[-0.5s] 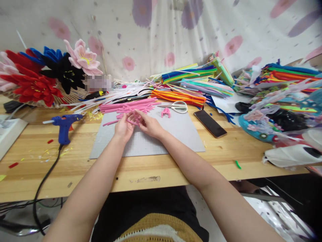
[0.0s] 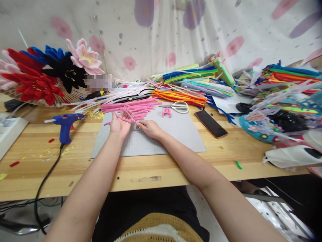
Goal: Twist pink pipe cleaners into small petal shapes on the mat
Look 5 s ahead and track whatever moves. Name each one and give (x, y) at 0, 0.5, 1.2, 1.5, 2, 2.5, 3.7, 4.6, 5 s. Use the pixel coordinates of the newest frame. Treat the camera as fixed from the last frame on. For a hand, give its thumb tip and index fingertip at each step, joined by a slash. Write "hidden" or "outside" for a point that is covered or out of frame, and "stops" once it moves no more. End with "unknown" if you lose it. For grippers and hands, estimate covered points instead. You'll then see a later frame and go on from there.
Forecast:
pink pipe cleaner bunch: (131, 120) (130, 123) (130, 120) (128, 123) (129, 120) (133, 114) (106, 109) (137, 117) (136, 117)
left hand: (115, 111)/(126, 108) (124, 113)/(127, 117) (120, 111)/(122, 109) (121, 112)/(121, 113) (124, 108)/(123, 108) (136, 113)/(137, 116) (115, 114)/(110, 116) (144, 123)/(140, 125) (143, 122)/(138, 126)
right hand: (136, 124)/(136, 130) (133, 128)/(139, 134) (132, 125)/(137, 134) (130, 129)/(134, 134) (133, 126)/(137, 132) (137, 123)/(137, 126) (138, 123)/(140, 128) (140, 119)/(140, 116) (141, 120)/(141, 117)

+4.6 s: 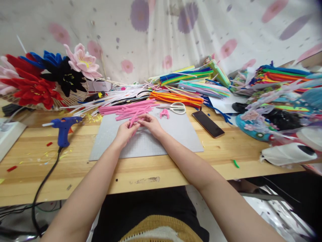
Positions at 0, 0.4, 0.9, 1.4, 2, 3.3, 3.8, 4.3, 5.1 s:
pink pipe cleaner bunch: (135, 119) (134, 119) (136, 121) (140, 121) (140, 125) (138, 126) (139, 126) (136, 129) (127, 121)
left hand: (141, 124)/(138, 127) (141, 124)/(136, 128) (143, 125)/(139, 129) (135, 122)/(137, 125) (141, 121)/(139, 122) (141, 123)/(140, 119) (142, 122)/(137, 119) (136, 118)/(134, 116) (117, 110)/(118, 114)
right hand: (138, 121)/(138, 118) (139, 122)/(139, 118) (143, 121)/(141, 119) (144, 117)/(141, 113) (147, 117)/(147, 115) (142, 119)/(142, 116) (140, 120)/(141, 117) (135, 128)/(135, 119) (135, 128)/(139, 132)

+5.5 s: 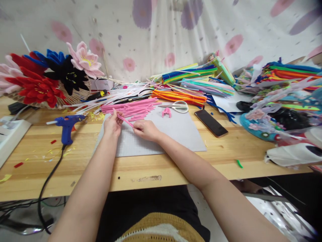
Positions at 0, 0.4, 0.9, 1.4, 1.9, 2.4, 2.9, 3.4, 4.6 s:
pink pipe cleaner bunch: (126, 121) (128, 118) (126, 120) (122, 120) (122, 120) (132, 115) (127, 116) (131, 116) (131, 117)
left hand: (116, 110)/(118, 111) (115, 108)/(124, 108) (118, 111)/(119, 108) (115, 111)/(115, 111) (114, 111)/(115, 111) (130, 110)/(132, 114) (129, 113)/(129, 114) (135, 114)/(133, 115) (135, 115)/(133, 115)

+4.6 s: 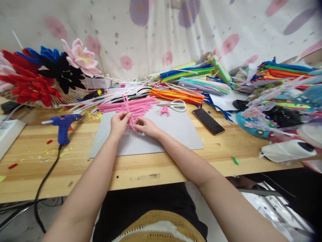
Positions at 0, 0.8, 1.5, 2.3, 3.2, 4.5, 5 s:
pink pipe cleaner bunch: (129, 116) (135, 119) (135, 120) (134, 121) (135, 120) (139, 118) (145, 113)
left hand: (133, 114)/(131, 114) (139, 116)/(137, 119) (136, 119)/(135, 119) (135, 120)/(135, 118) (136, 118)/(135, 117) (141, 115)/(141, 114) (144, 118)/(143, 121)
right hand: (133, 126)/(136, 126) (142, 111)/(144, 114) (140, 113)/(142, 116) (136, 117)/(137, 117) (139, 114)/(140, 114) (141, 111)/(143, 114) (142, 115)/(145, 118)

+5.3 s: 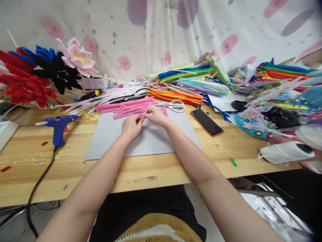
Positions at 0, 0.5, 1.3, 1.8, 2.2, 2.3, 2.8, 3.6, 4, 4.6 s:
pink pipe cleaner bunch: (144, 116) (142, 121) (142, 122) (140, 118) (139, 118) (140, 118) (151, 121) (146, 117) (142, 119) (141, 121)
left hand: (144, 120)/(143, 122) (143, 121)/(144, 121) (143, 121)/(142, 123) (141, 115)/(141, 118) (139, 114)/(138, 115) (139, 114)/(139, 114) (138, 116)/(138, 117) (146, 126)/(148, 121) (141, 114)/(141, 115) (140, 115)/(138, 118)
right hand: (143, 114)/(146, 117) (142, 115)/(145, 117) (142, 117)/(144, 121) (142, 112)/(142, 116) (137, 119)/(137, 120) (138, 118)/(138, 120) (146, 119)/(147, 123) (143, 115)/(144, 119) (139, 118)/(143, 121) (138, 120)/(140, 123)

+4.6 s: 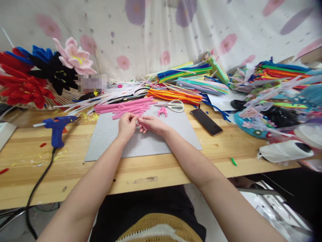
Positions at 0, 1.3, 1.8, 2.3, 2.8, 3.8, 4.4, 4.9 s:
left hand: (139, 116)/(137, 119) (138, 116)/(135, 123) (142, 121)/(135, 125) (142, 115)/(139, 120) (141, 113)/(139, 119) (142, 118)/(140, 121) (140, 119)/(139, 119) (145, 117)/(143, 119)

